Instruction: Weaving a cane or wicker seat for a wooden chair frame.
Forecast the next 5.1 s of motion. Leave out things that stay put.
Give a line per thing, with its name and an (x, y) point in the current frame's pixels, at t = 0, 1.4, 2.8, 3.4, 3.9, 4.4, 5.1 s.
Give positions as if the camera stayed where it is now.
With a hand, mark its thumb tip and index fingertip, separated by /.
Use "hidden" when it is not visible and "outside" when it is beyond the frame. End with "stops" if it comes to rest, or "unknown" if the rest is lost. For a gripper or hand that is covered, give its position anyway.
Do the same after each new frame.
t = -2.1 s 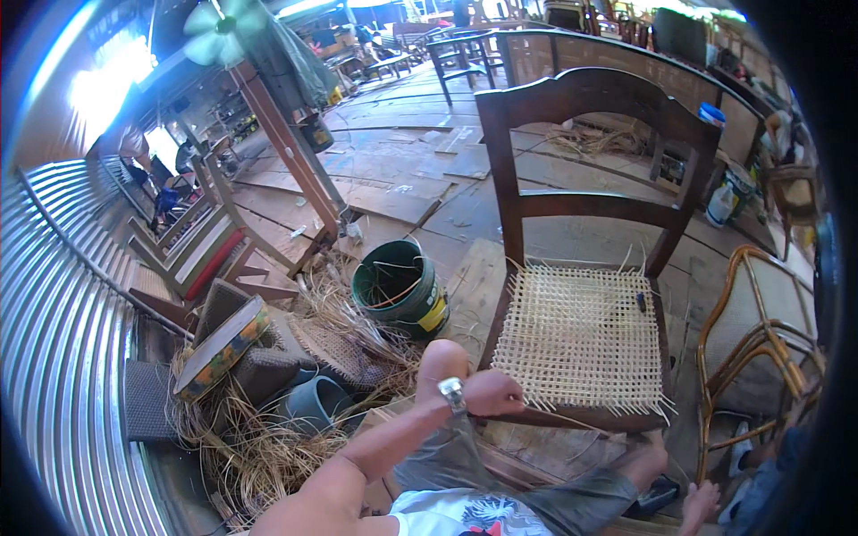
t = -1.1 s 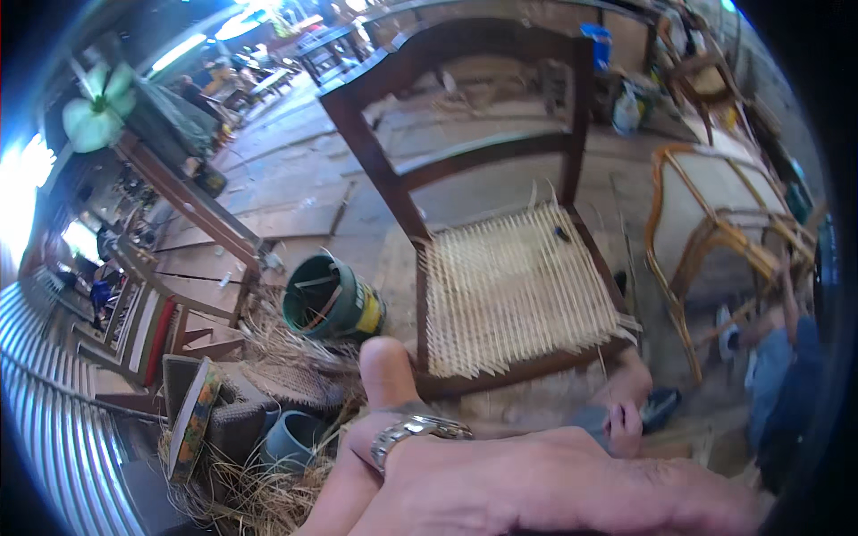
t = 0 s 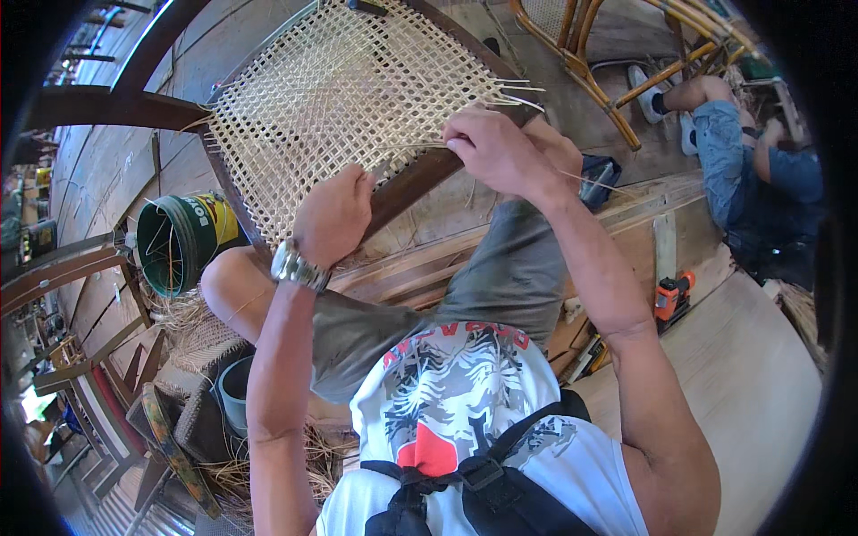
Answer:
slim metal weaving tool: (377, 173) (392, 164) hidden hidden hidden (323, 125) (361, 146)
long thin cane strand: (449, 143) (435, 143) (508, 129) (509, 129) (489, 135) (398, 123) (420, 127)
left hand: (370, 176)/(361, 192) (384, 171)/(379, 176) (381, 157)/(361, 159) (375, 163)/(371, 168) (339, 148)/(313, 156) (311, 133)/(301, 149) (378, 160)/(358, 164)
right hand: (449, 139)/(450, 134) (445, 134)/(443, 131) (429, 134)/(430, 130) (417, 139)/(418, 138) (414, 154)/(420, 151) (388, 129)/(395, 130) (426, 129)/(428, 125)

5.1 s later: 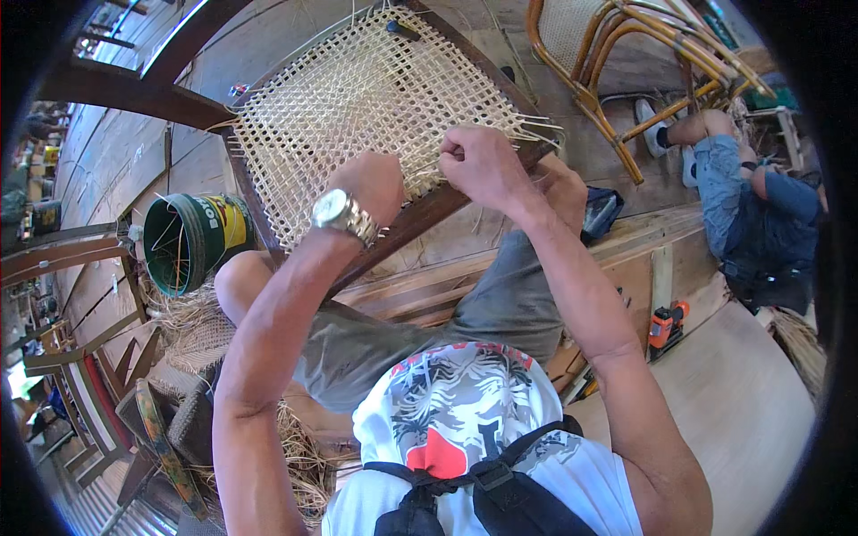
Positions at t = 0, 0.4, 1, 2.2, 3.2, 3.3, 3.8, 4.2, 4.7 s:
slim metal weaving tool: (385, 165) (400, 177) (342, 134) hidden (377, 169) (373, 168) (333, 166) (302, 166) (278, 166)
long thin cane strand: (442, 153) (413, 175) (396, 138) (345, 160) (401, 160) (385, 163) (328, 167) (476, 185) (358, 164)
left hand: (399, 180)/(379, 182) (399, 175)/(375, 185) (342, 144)/(318, 158) (286, 149)/(258, 164) (370, 171)/(359, 185) (367, 155)/(360, 182) (213, 160)/(203, 182) (316, 152)/(327, 163) (302, 148)/(306, 156)
right hand: (448, 155)/(450, 151) (421, 171)/(425, 166) (395, 142)/(399, 143) (388, 164)/(395, 155) (400, 156)/(412, 150) (391, 165)/(400, 157) (494, 188)/(507, 172) (569, 212)/(568, 215) (437, 166)/(435, 146)

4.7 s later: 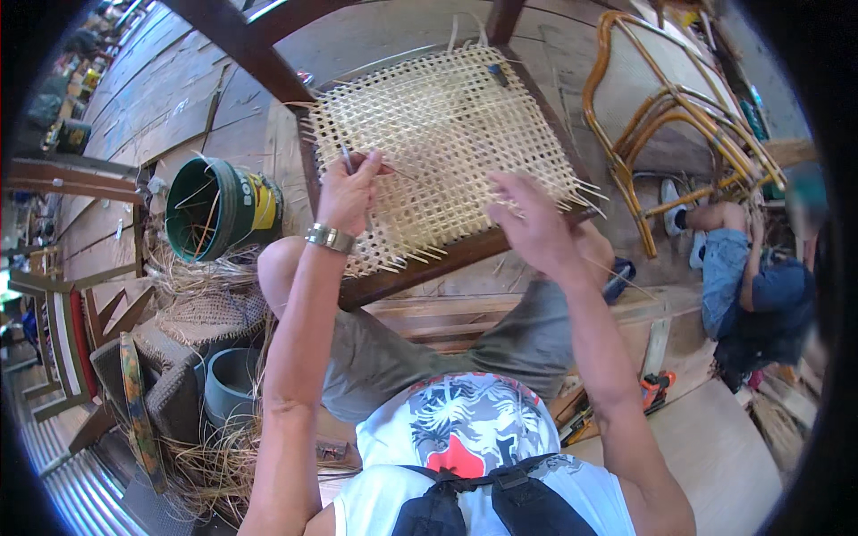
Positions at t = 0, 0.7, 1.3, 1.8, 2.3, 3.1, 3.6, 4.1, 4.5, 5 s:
slim metal weaving tool: (349, 162) (317, 143) (292, 141) (415, 188) hidden hidden (394, 165) (431, 177) (420, 179) (425, 181)
long thin cane strand: (429, 185) (364, 171) (430, 157) (470, 193) (460, 186) (384, 163) (451, 170) (451, 181) (432, 180) (446, 182)
left hand: (378, 153)/(377, 162) (347, 150)/(344, 155) (299, 143)/(302, 157) (409, 187)/(395, 188) (421, 187)/(409, 190) (318, 141)/(291, 146) (380, 166)/(371, 167) (405, 181)/(398, 180) (412, 166)/(400, 189) (408, 179)/(399, 181)
right hand: (502, 207)/(503, 189) (387, 180)/(386, 174) (421, 151)/(430, 166) (489, 188)/(486, 185) (481, 176)/(482, 177) (456, 192)/(457, 184) (456, 166)/(458, 166) (472, 172)/(470, 172) (443, 178)/(446, 179) (452, 181)/(456, 177)

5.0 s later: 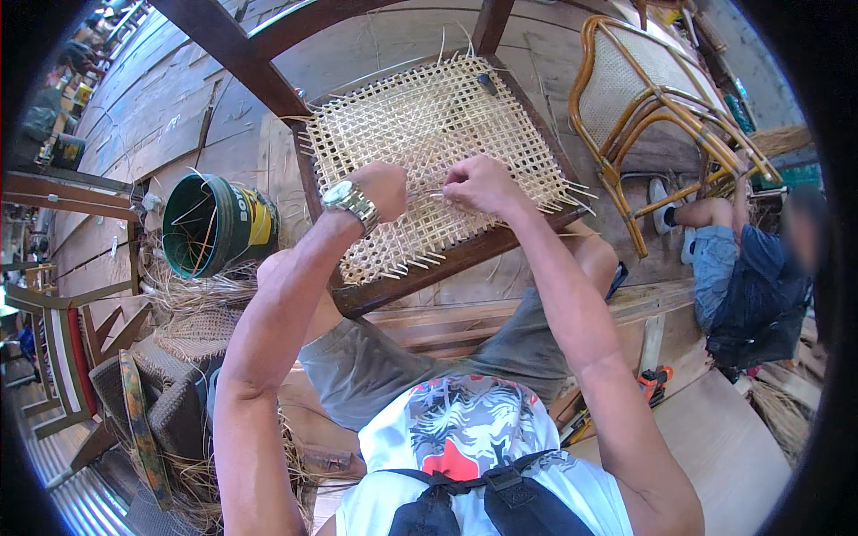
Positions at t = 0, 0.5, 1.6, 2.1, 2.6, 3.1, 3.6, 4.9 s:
slim metal weaving tool: (416, 193) hidden (404, 191) (382, 180) (338, 155) (395, 182) (386, 185) (385, 182)
long thin cane strand: (436, 193) (365, 176) (422, 186) (398, 187) (397, 157) (410, 185) (395, 192) (399, 182)
left hand: (400, 191)/(391, 194) (280, 159)/(266, 165) (391, 193)/(381, 195) (368, 179)/(345, 183) (337, 157)/(324, 166) (374, 186)/(365, 186) (387, 182)/(368, 193) (363, 186)/(358, 188)
right hand: (441, 191)/(446, 187) (421, 186)/(427, 185) (432, 179)/(435, 179) (420, 189)/(424, 186) (399, 163)/(406, 163) (426, 171)/(429, 171) (406, 184)/(410, 181) (413, 166)/(417, 168)

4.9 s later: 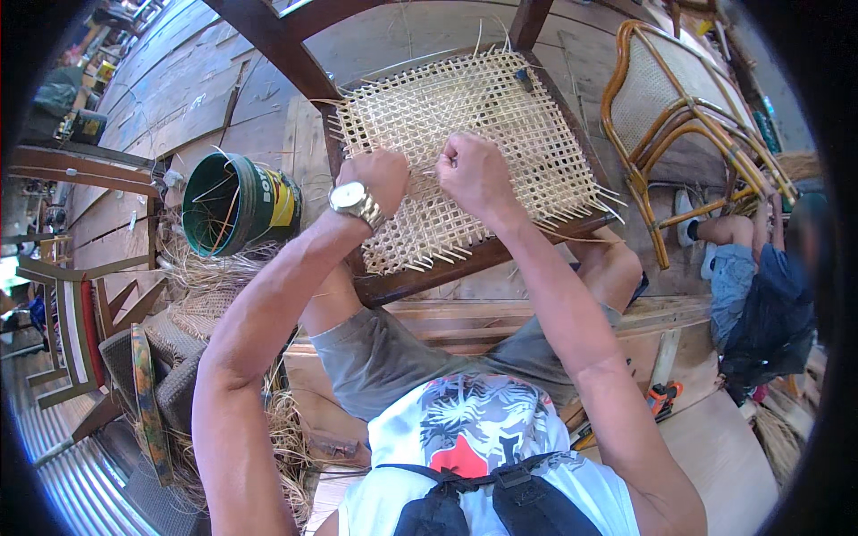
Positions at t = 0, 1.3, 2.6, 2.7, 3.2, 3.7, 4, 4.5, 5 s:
slim metal weaving tool: (417, 170) (393, 168) hidden hidden hidden (383, 167) (399, 158) (388, 161) hidden
long thin cane strand: (432, 172) (412, 165) (348, 141) (338, 150) (404, 145) (411, 161) (410, 160) (396, 168) (362, 128)
left hand: (394, 173)/(389, 174) (379, 167)/(367, 169) (231, 148)/(222, 152) (237, 170)/(227, 175) (343, 158)/(337, 160) (367, 164)/(360, 168) (374, 158)/(368, 158) (383, 160)/(371, 171) (344, 129)/(326, 135)
right hand: (448, 157)/(450, 159) (426, 157)/(431, 160) (386, 170)/(386, 152) (373, 172)/(372, 158) (407, 138)/(412, 145) (417, 155)/(423, 156) (418, 149)/(424, 148) (401, 164)/(409, 160) (376, 137)/(379, 139)

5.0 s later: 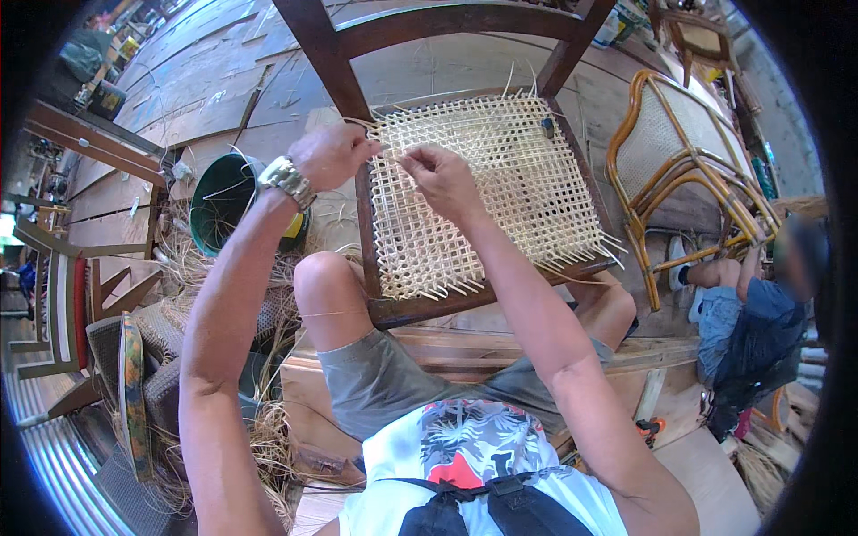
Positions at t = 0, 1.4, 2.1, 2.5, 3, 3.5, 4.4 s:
slim metal weaving tool: hidden hidden (389, 179) (383, 177) (390, 184) (389, 179) (349, 176)
long thin cane strand: (390, 154) (353, 167) (406, 181) (395, 180) (414, 183) (401, 181) (373, 163)
left hand: (373, 153)/(353, 155) (267, 148)/(258, 151) (366, 173)/(363, 172) (376, 179)/(363, 188) (374, 187)/(366, 192) (376, 178)/(367, 194) (336, 173)/(332, 175)
right hand: (403, 165)/(404, 166) (385, 184)/(390, 174) (408, 177)/(415, 178) (398, 180)/(407, 177) (421, 178)/(422, 178) (406, 180)/(412, 180) (379, 163)/(382, 164)

